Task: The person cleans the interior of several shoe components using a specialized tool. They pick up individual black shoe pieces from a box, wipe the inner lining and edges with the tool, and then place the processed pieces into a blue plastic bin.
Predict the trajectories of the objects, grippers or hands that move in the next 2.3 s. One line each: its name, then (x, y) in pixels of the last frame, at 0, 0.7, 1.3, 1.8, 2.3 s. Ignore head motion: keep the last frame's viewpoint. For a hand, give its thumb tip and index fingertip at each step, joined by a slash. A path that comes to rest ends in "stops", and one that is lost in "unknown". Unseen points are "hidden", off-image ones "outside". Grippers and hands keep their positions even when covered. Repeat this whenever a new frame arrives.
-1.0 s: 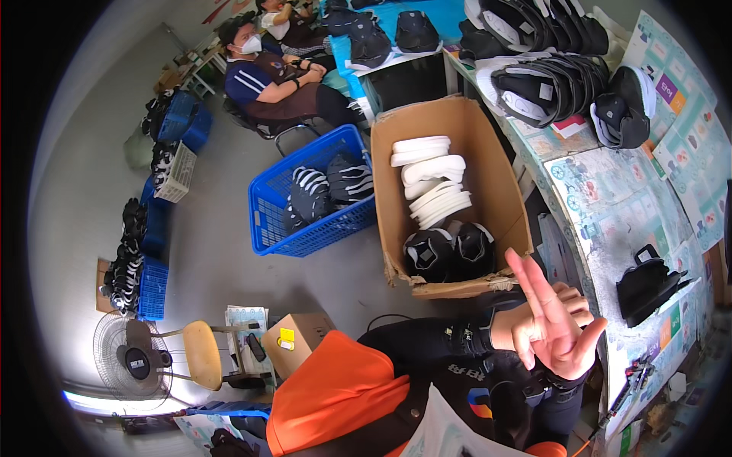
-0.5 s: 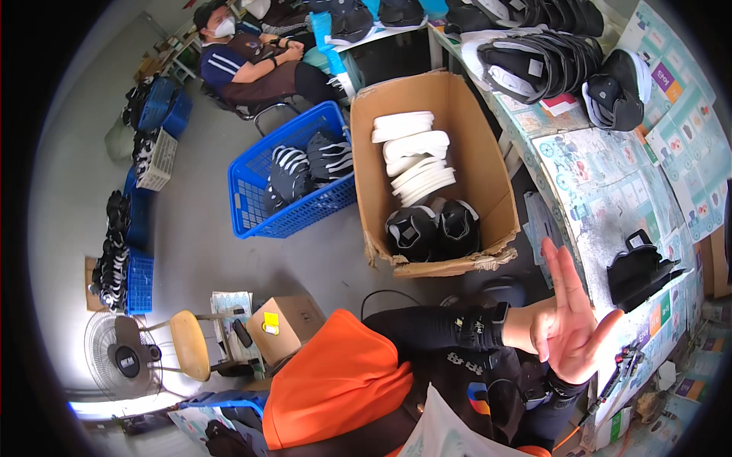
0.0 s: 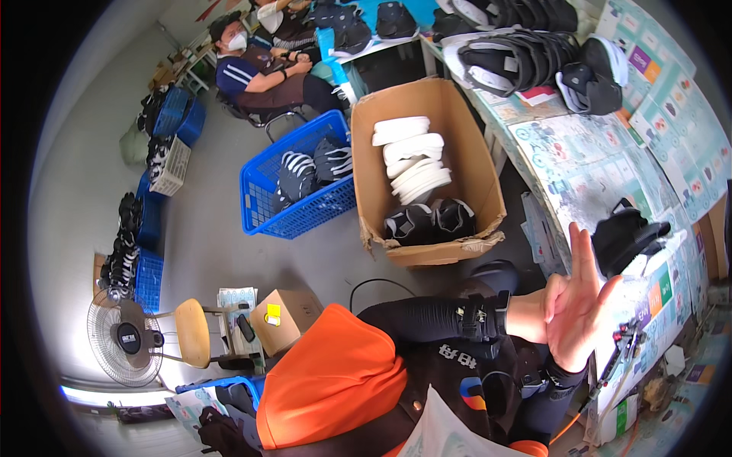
left hand: (588, 330)/(604, 318) (585, 367)/(597, 357) (580, 350)/(591, 336) (557, 309)/(564, 301) (451, 251)/(452, 241)
right hand: (627, 281)/(582, 230) (642, 378)/(622, 409) (623, 374)/(538, 317) (586, 259)/(580, 222) (619, 285)/(644, 263)

